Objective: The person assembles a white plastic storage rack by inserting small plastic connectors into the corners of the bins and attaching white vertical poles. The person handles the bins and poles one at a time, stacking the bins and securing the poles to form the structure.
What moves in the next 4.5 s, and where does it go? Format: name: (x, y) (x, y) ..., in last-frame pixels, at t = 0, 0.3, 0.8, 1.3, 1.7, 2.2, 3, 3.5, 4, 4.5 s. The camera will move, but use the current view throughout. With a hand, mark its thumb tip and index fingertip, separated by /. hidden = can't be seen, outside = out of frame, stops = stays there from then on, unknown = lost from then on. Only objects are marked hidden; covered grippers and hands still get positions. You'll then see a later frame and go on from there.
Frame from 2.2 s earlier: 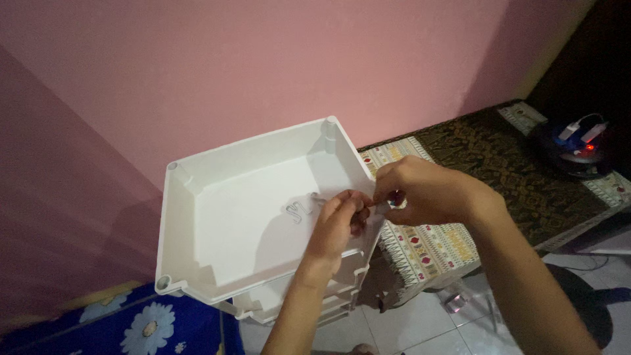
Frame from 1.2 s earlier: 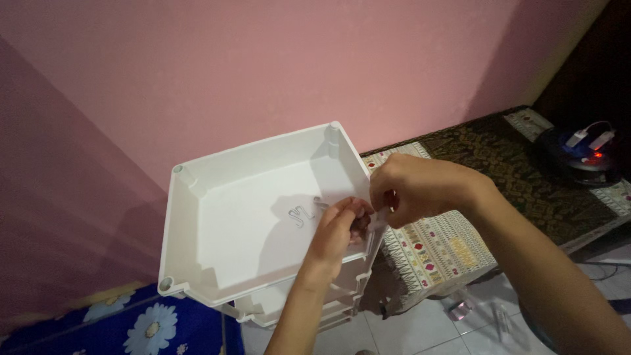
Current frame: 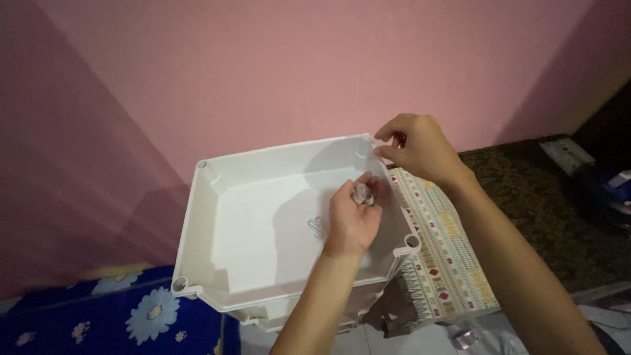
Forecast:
bunch of small white connectors and hooks: (363, 194) (353, 190) (346, 190) (345, 191) (346, 190) (342, 191) (301, 215) (309, 220) (306, 218) (304, 216)
left hand: (351, 180)/(367, 175) (336, 178)/(359, 167) (325, 178)/(353, 167) (326, 179)/(352, 170) (327, 181)/(354, 169) (324, 181)/(347, 171) (279, 206)/(302, 193) (283, 211)/(310, 200) (281, 211)/(309, 194) (279, 211)/(305, 193)
right hand: (379, 153)/(379, 138) (359, 144)/(363, 128) (359, 139)/(359, 132) (360, 142)/(362, 132) (354, 147)/(361, 132) (354, 144)/(355, 137) (355, 224)/(367, 207) (323, 209)/(349, 205) (319, 197)/(327, 200) (352, 201)/(355, 191)

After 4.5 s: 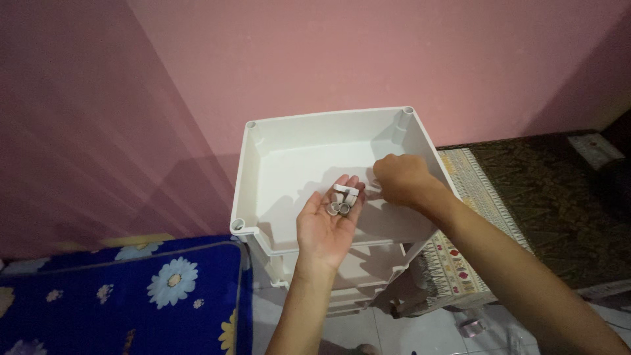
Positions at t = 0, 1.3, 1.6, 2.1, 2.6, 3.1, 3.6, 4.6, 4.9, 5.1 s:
bunch of small white connectors and hooks: (342, 200) (327, 202) (331, 201) (344, 204) (437, 224) outside outside outside outside outside
left hand: (318, 194)/(345, 178) (305, 195)/(331, 179) (312, 196)/(336, 181) (328, 193)/(345, 184) (410, 207)/(447, 200) (623, 284)/outside outside (600, 232)/outside outside outside
right hand: (387, 190)/(389, 181) (357, 188)/(357, 189) (347, 188)/(343, 176) (339, 169)/(339, 169) (497, 205)/(451, 175) outside outside outside outside outside

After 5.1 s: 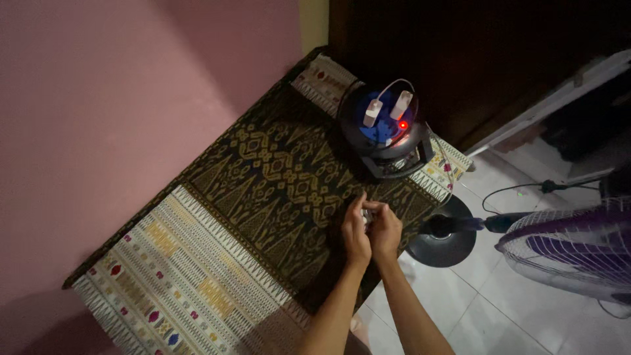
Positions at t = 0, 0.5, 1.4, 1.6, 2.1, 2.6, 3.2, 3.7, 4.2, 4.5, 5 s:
bunch of small white connectors and hooks: (368, 218) (367, 220) (366, 223) (350, 235) stops
left hand: (356, 211)/(363, 195) (350, 212)/(361, 201) (350, 221)/(346, 199) (343, 232)/(333, 202) (245, 327)/(230, 281) outside outside outside outside outside outside
right hand: (386, 207)/(367, 207) (388, 204)/(378, 192) (387, 213)/(381, 199) (382, 217)/(378, 202) (289, 266)/(278, 261) outside outside outside outside outside outside

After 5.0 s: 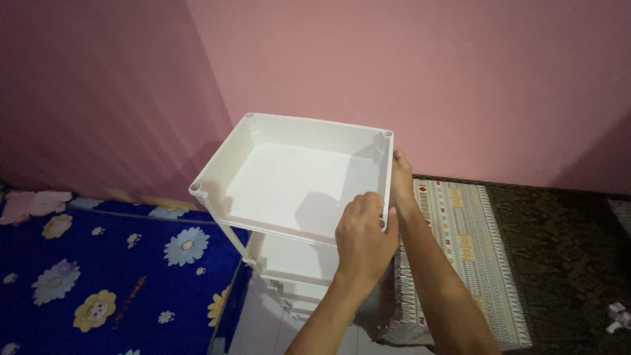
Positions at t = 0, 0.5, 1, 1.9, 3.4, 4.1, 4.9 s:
white plastic bin: (301, 178) (303, 177) (304, 175) (419, 167) (580, 248) (575, 232) (560, 238)
left hand: (393, 212)/(380, 211) (380, 211)/(383, 209) (312, 182)/(302, 170) (305, 168)/(303, 172) (531, 238)/(527, 231) (526, 235)/(502, 231) (533, 263)/(506, 240)
right hand: (386, 152)/(380, 149) (389, 151)/(383, 153) (380, 174)/(385, 157) (554, 188)/(555, 166) (594, 308)/(616, 277) (539, 271)/(559, 246) (561, 279)/(552, 277)

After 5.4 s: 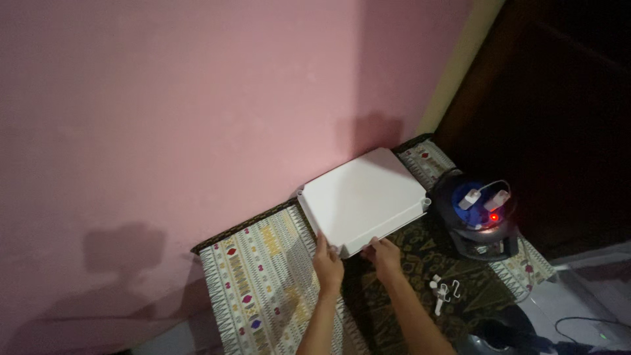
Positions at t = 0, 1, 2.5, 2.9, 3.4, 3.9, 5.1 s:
white plastic bin: (363, 200) (369, 214) stops
white plastic pole: hidden outside outside outside outside (408, 349) (408, 267)
left hand: (331, 247)/(319, 230) outside/(216, 334) outside outside outside outside (386, 283)/(392, 273)
right hand: (374, 238)/(369, 244) (242, 321)/(238, 311) outside outside outside outside (408, 290)/(401, 269)

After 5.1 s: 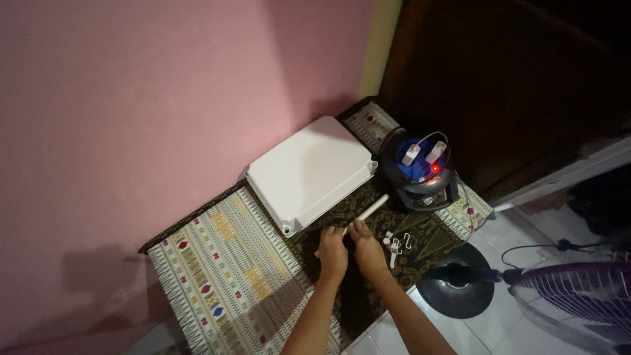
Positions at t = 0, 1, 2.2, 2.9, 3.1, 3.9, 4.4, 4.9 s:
white plastic pole: (54, 337) (54, 337) (51, 341) (262, 250) (332, 243) (359, 235) stops
left hand: (339, 240)/(343, 230) (176, 338)/(170, 322) outside/(47, 347) (253, 276)/(247, 265) (320, 263)/(317, 251) (348, 250)/(347, 244) (348, 247)/(347, 243) (345, 243)/(346, 246)
right hand: (360, 242)/(351, 225) (194, 327)/(188, 314) (93, 353)/(96, 346) (252, 283)/(256, 274) (313, 271)/(315, 265) (340, 258)/(343, 262) (341, 259)/(345, 260) (345, 252)/(349, 249)

